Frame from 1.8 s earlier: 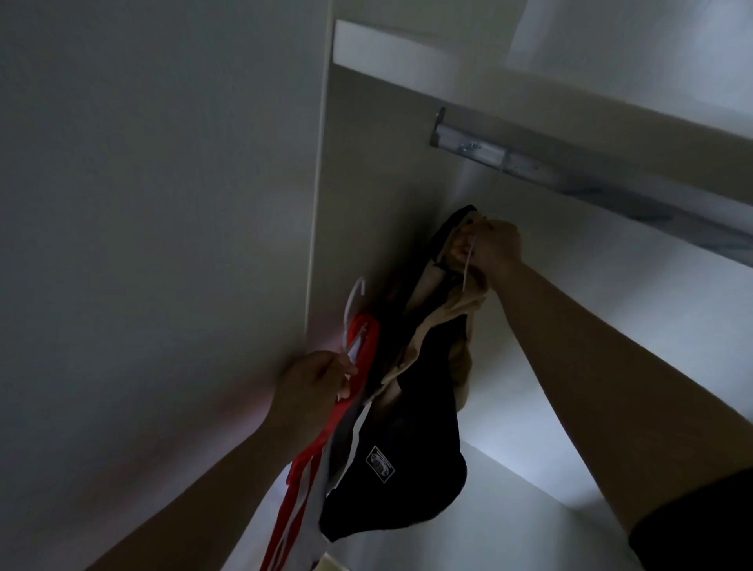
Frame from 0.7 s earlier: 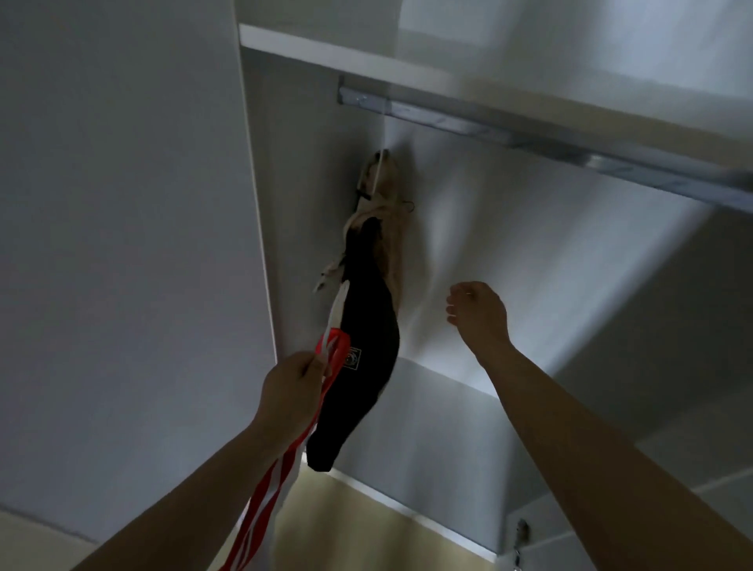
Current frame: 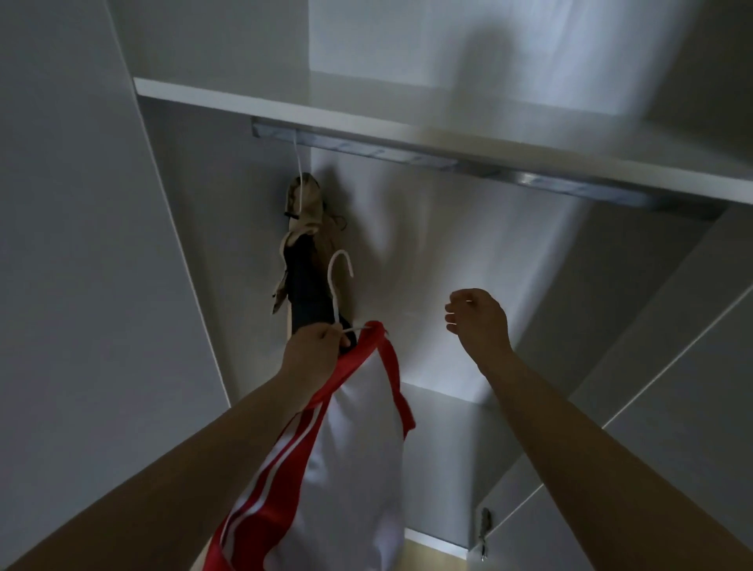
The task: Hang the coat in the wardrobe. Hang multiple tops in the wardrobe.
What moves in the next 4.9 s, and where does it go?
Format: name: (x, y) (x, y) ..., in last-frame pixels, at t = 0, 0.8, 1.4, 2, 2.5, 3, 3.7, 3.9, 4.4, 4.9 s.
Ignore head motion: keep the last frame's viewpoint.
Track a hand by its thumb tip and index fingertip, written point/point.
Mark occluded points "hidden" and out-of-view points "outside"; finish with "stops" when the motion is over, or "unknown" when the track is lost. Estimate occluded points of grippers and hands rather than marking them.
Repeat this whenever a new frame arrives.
red and white track jacket: (329, 459) (278, 285) (268, 247) (269, 254) (270, 225) (270, 225) (270, 225) (270, 225) hidden hidden
left hand: (332, 318)/(348, 342) (338, 222)/(345, 228) (317, 178)/(327, 187) (334, 198)/(332, 191) (326, 220)/(323, 202) (324, 279)/(327, 258) outside outside unknown
right hand: (451, 296)/(446, 298) (406, 262)/(406, 265) (393, 252)/(393, 257) (393, 266)/(392, 270) (384, 266)/(379, 268) (393, 310)/(392, 301) outside unknown

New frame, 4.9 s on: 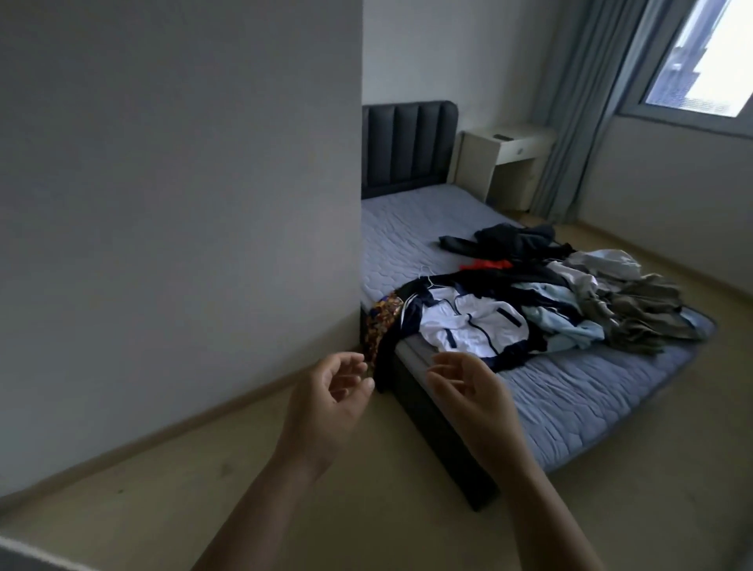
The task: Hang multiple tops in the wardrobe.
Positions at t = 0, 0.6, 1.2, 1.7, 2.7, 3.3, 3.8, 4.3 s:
black top with teddy-bear print sleeves: (435, 285) (435, 285) (435, 285) (435, 285) (435, 285) (435, 285) (435, 285) (451, 275)
left hand: (369, 382)/(368, 362) (406, 289)/(408, 276) (436, 243)/(438, 233) (416, 220)/(418, 215) (415, 234)/(416, 232) (408, 276)/(407, 277) (417, 283)/(411, 283) (423, 280)/(422, 283)
right hand: (428, 379)/(431, 362) (454, 295)/(456, 288) (483, 244)/(484, 238) (456, 227)/(457, 222) (449, 240)/(449, 240) (433, 282)/(432, 284) (438, 284)/(441, 281) (442, 282)/(445, 287)

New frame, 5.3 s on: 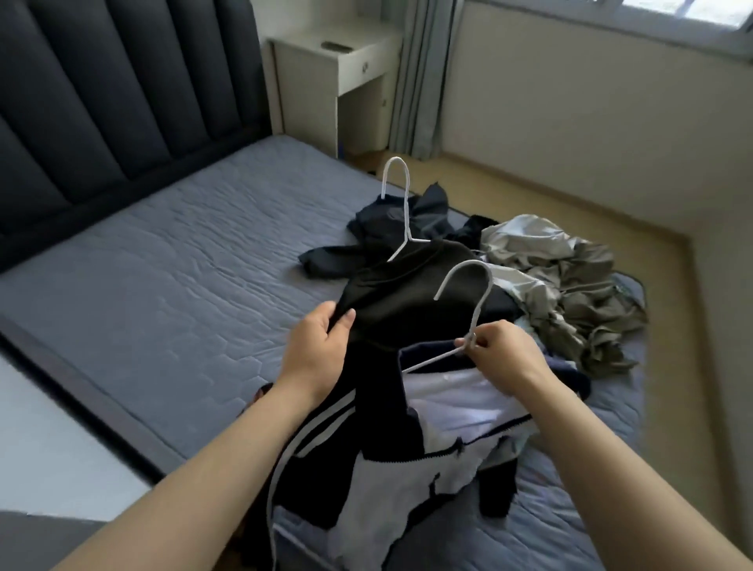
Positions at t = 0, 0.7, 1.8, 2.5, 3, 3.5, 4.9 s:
navy and white zip jacket: (412, 459) outside hidden hidden hidden hidden hidden
black top with teddy-bear print sleeves: (400, 306) (335, 265) hidden hidden hidden hidden hidden
right hand: (459, 336)/(466, 362) outside unknown

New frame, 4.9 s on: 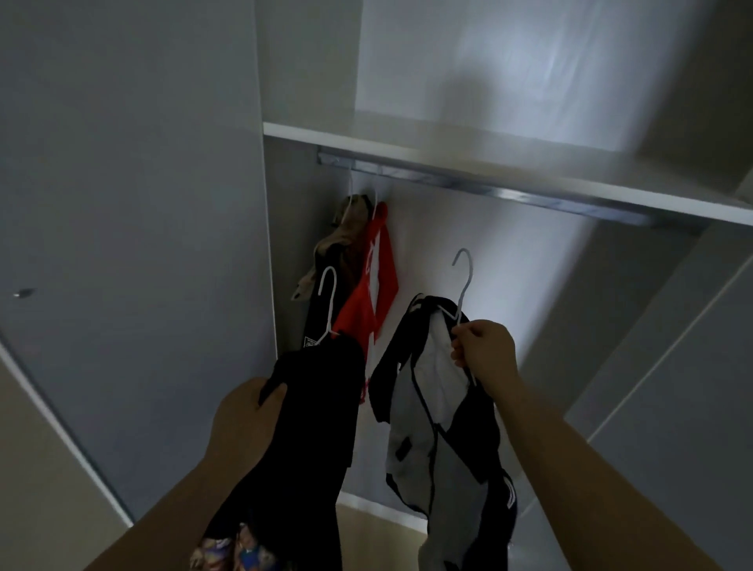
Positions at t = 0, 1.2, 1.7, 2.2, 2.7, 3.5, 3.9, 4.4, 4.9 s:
navy and white zip jacket: (445, 430) (424, 315) (404, 313) (400, 319) (413, 286) stops
black top with teddy-bear print sleeves: (300, 453) (372, 364) (370, 353) (366, 360) (347, 397) (407, 451) (506, 486) (536, 457) (484, 398)
left hand: (283, 385)/(267, 413) (338, 330)/(338, 344) (337, 323)/(339, 334) (341, 323)/(339, 340) (325, 346)/(320, 367) (378, 378)/(383, 390) (427, 384)/(430, 378) (436, 360)/(440, 354) (389, 325)/(395, 324)
right hand: (465, 333)/(452, 335) (416, 229)/(410, 230) (407, 214)/(401, 218) (402, 230)/(401, 225) (388, 323)/(384, 307) (467, 380)/(491, 394) (541, 389)/(566, 410) (550, 372)/(561, 397) (495, 298)/(499, 312)

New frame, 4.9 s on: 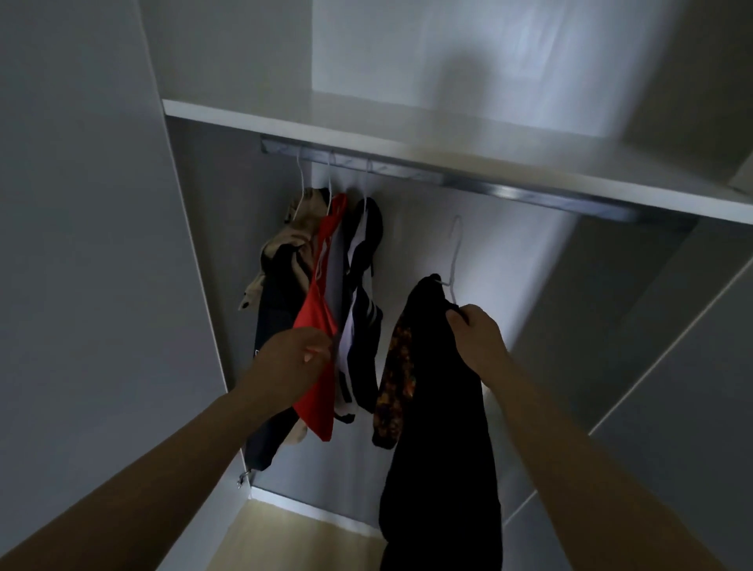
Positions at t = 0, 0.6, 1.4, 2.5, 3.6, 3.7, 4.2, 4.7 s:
black top with teddy-bear print sleeves: (438, 430) (418, 346) (395, 318) (361, 390) hidden hidden hidden hidden
left hand: (319, 349)/(329, 346) (337, 302)/(338, 298) (331, 284)/(327, 278) (214, 351)/(222, 338) unknown
right hand: (451, 310)/(455, 328) (419, 244)/(425, 258) (394, 235)/(396, 239) (311, 310)/(306, 294) unknown

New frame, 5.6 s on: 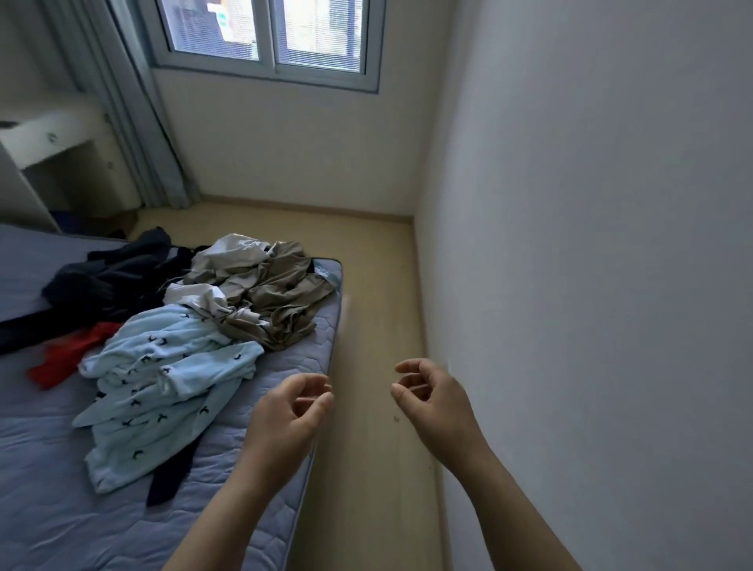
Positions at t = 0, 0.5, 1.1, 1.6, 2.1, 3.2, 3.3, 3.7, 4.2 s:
left hand: (329, 396)/(331, 380) (303, 283)/(303, 275) (338, 222)/(338, 216) (325, 194)/(324, 191) (297, 186)/(296, 181) (289, 165)/(288, 162) (286, 166)/(285, 163) (282, 157)/(279, 157) (278, 161)/(275, 159)
right hand: (393, 384)/(395, 368) (349, 270)/(350, 262) (370, 212)/(370, 207) (346, 182)/(344, 179) (312, 170)/(309, 168) (288, 149)/(284, 149) (283, 149)/(279, 149) (264, 141)/(261, 141) (260, 149)/(257, 149)

